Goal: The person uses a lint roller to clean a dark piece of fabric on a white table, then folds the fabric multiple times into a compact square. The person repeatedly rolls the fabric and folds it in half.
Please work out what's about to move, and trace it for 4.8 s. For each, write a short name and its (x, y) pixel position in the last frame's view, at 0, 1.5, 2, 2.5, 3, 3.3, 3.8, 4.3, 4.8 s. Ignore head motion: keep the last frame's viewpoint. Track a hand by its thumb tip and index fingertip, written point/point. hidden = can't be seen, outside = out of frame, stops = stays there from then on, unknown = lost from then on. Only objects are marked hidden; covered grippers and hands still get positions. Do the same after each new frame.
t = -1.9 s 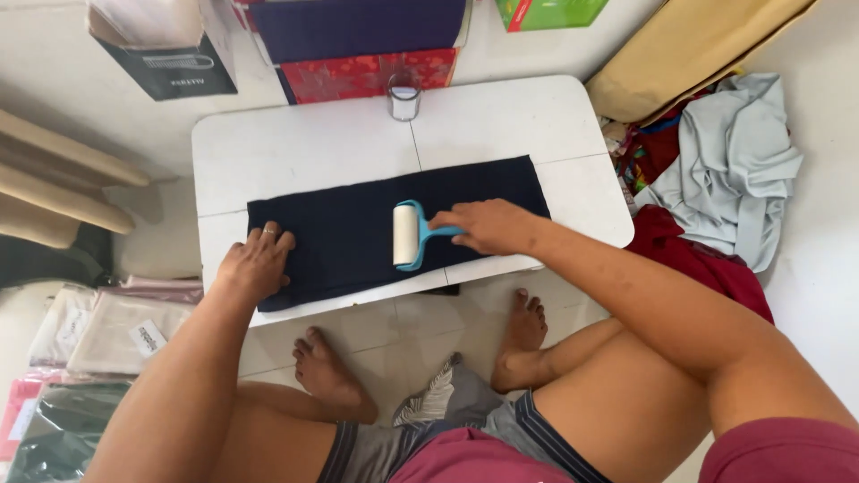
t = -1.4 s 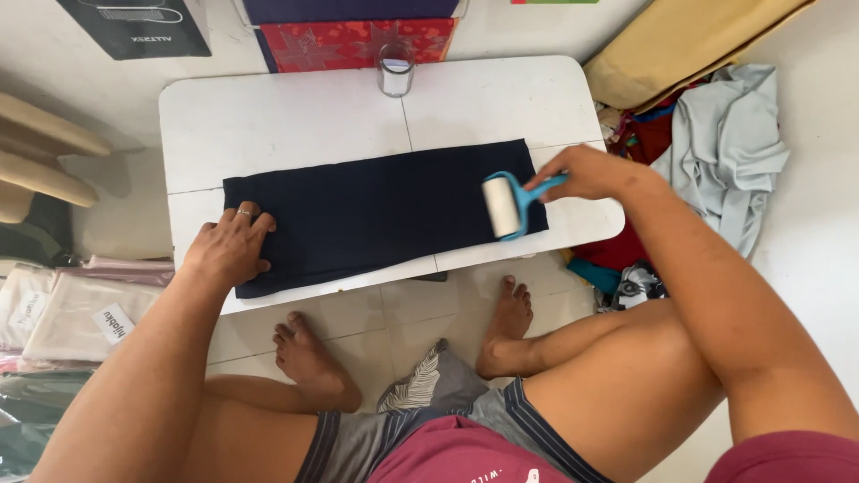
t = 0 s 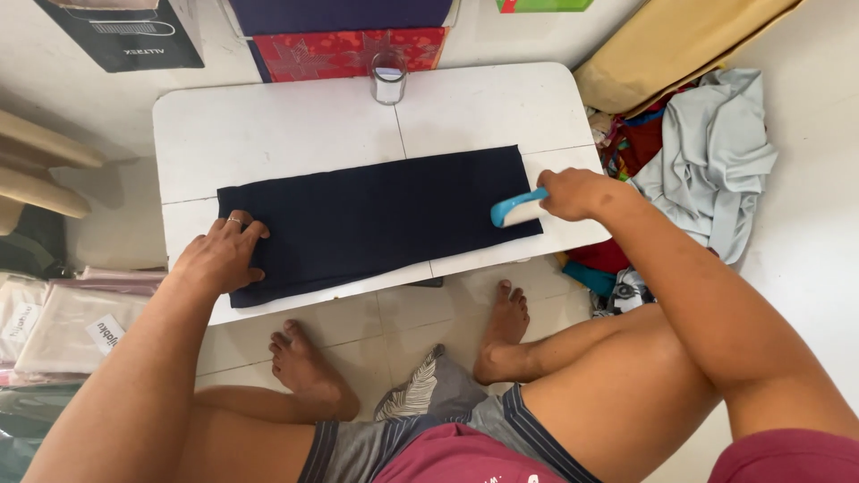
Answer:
blue lint roller: (518, 209) (529, 169) (407, 177) (249, 197) (248, 200) (273, 191) (282, 229) (274, 243) (458, 222)
left hand: (256, 276)/(256, 236) (253, 264)/(253, 221) (255, 259)/(246, 224) (233, 250)/(219, 216) (227, 241)/(223, 221) (229, 230)/(230, 218) (221, 228)/(225, 214) (229, 254)/(244, 223) (251, 266)/(255, 246)
right hand: (543, 203)/(546, 188) (567, 169)/(546, 155) (429, 173)/(414, 165) (264, 194)/(244, 186) (255, 196)/(235, 187) (289, 195)/(269, 182) (298, 231)/(278, 221) (306, 262)/(286, 243) (491, 228)/(472, 214)

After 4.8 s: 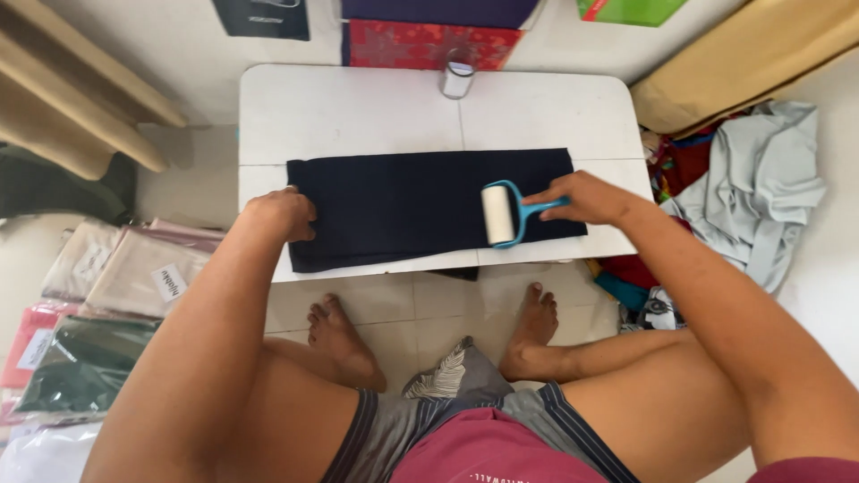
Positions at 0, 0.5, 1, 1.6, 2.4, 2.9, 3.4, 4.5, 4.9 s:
blue lint roller: (507, 213) (603, 198) outside outside stops
dark navy fabric: (436, 209) (436, 209) (436, 209) (436, 209) (431, 215) (503, 202) (431, 208) (439, 180) (451, 196)
left hand: (306, 236)/(310, 218) (304, 215)/(298, 201) (378, 210)/(372, 185) (395, 203)/(364, 174) (489, 173)/(448, 147) (508, 155)/(498, 143) (393, 178)/(380, 181) (440, 215)/(407, 173) (406, 218)/(390, 186)
right hand: (544, 220)/(526, 205) (628, 194)/(615, 179) (700, 3)/outside (526, 202)/(538, 171) (557, 178)/(566, 176) (590, 118)/(610, 106) (448, 158)/(466, 152) (452, 191)/(458, 142) (643, 17)/outside

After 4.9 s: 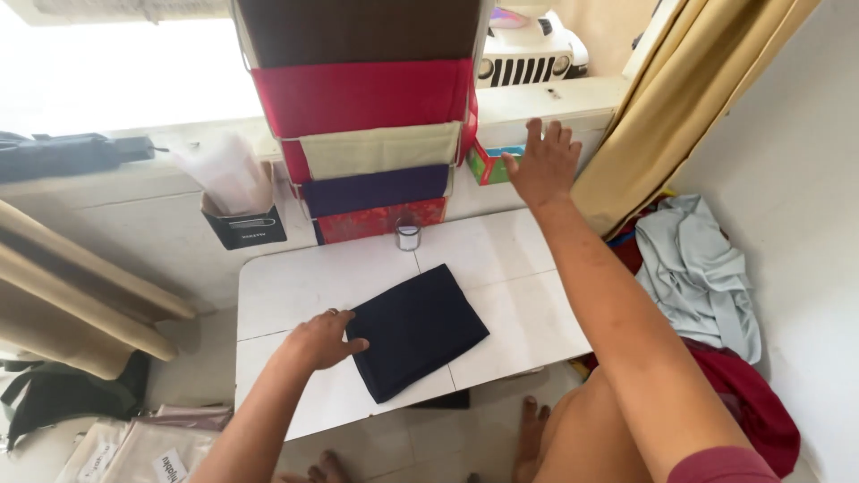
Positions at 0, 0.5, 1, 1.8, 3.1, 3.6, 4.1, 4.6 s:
blue lint roller: (502, 152) (450, 172) (442, 284) (431, 266) (417, 296) (456, 298) (385, 350) (397, 331)
left hand: (363, 341)/(348, 315) (360, 342)/(357, 308) (356, 348)/(345, 325) (358, 356)/(344, 316) (366, 363)/(343, 316) (370, 368)/(341, 314) (369, 368)/(342, 313) (351, 357)/(340, 310)
right hand: (506, 158)/(532, 126) (486, 206)/(481, 177) (465, 287)/(458, 269) (455, 273)/(447, 258) (444, 299)/(426, 289) (493, 279)/(463, 285) (428, 328)/(397, 340) (431, 331)/(404, 325)

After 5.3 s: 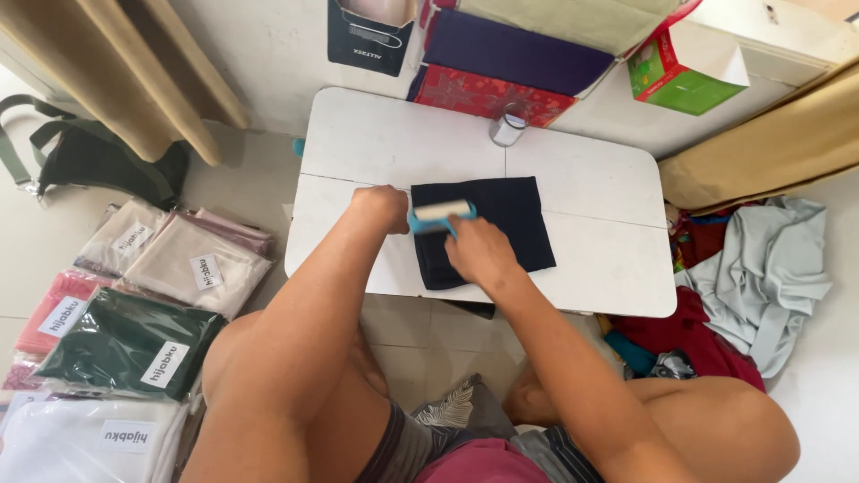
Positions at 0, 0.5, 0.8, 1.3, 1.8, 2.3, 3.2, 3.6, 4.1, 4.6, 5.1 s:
blue lint roller: (443, 216) (452, 268) (476, 209) (432, 208) (557, 193) (809, 18) (742, 93) (742, 93) (742, 93) (742, 93) (716, 89)
dark navy fabric: (489, 225) (489, 225) (489, 225) (489, 225) (489, 225) (489, 225) (507, 256) (518, 247) (512, 213) (506, 239) (498, 244)
left hand: (400, 230)/(393, 217) (401, 229)/(392, 217) (397, 226)/(390, 212) (390, 211)/(395, 197) (414, 246)/(425, 220) (444, 223)/(447, 185) (461, 220)/(484, 209) (454, 218)/(469, 203) (437, 250)/(446, 248) (444, 257)/(454, 236) (427, 242)/(445, 229)
right hand: (452, 240)/(452, 223) (474, 277)/(467, 262) (516, 205)/(494, 191) (469, 198)/(447, 187) (596, 191)/(575, 179) (831, 66)/(846, 35) (524, 255)/(501, 192) (556, 237)/(544, 215) (566, 264)/(561, 257) (660, 157)/(673, 145) (758, 96)/(789, 62)

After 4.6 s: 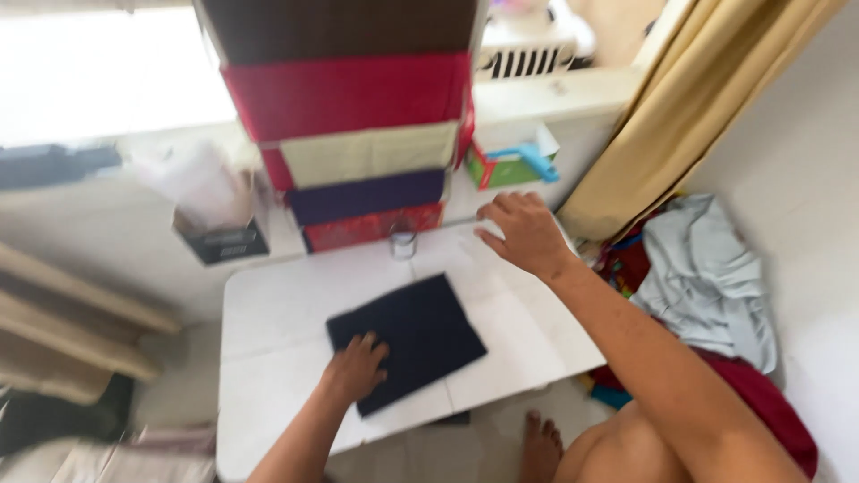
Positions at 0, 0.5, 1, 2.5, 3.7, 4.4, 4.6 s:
blue lint roller: (523, 157) (503, 157) (447, 317) (423, 289) (464, 333) (432, 358) (410, 378)
left hand: (380, 373)/(382, 349) (365, 364)/(378, 343) (385, 389)/(369, 345) (392, 403)/(369, 348) (393, 406)/(366, 349) (336, 385)/(353, 363) (334, 376)/(356, 357)
right hand: (481, 228)/(484, 215) (532, 151)/(540, 119) (473, 305)/(462, 291) (443, 289)/(433, 274) (496, 320)/(471, 320) (464, 334)/(434, 342) (448, 355)/(416, 362)

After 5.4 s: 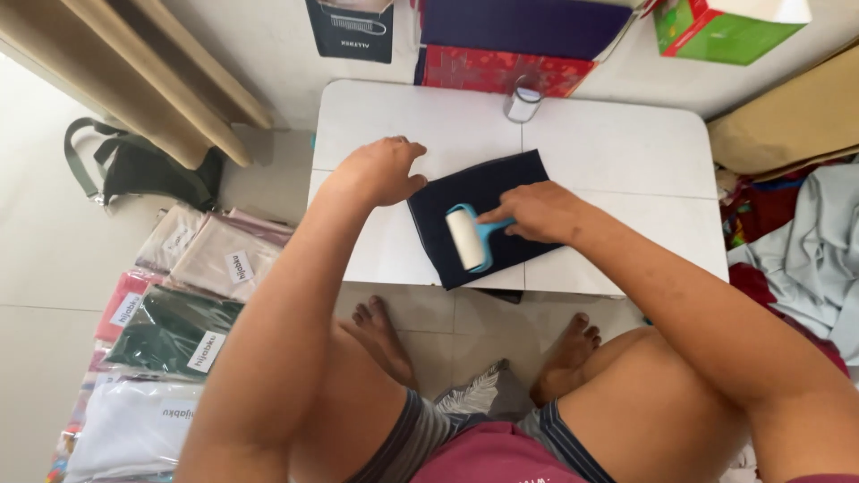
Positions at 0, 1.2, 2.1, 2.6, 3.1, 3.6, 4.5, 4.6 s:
blue lint roller: (471, 237) (508, 162) (497, 178) (587, 159) (736, 5) (748, 9) stops
dark navy fabric: (486, 215) (486, 215) (486, 215) (486, 215) (495, 218) (508, 224) (505, 219) (505, 218)
left hand: (418, 179)/(420, 152) (384, 200)/(391, 180) (380, 194)/(387, 176) (431, 199)/(445, 180) (512, 224)/(480, 189) (520, 253)/(505, 201) (552, 206)/(521, 172) (538, 197)/(509, 167)
right hand: (514, 231)/(482, 225) (548, 142)/(520, 134) (537, 165)/(512, 154) (637, 158)/(614, 139) (789, 20)/(809, 3) (516, 224)/(531, 187) (550, 191)/(558, 186) (541, 186)/(549, 181)

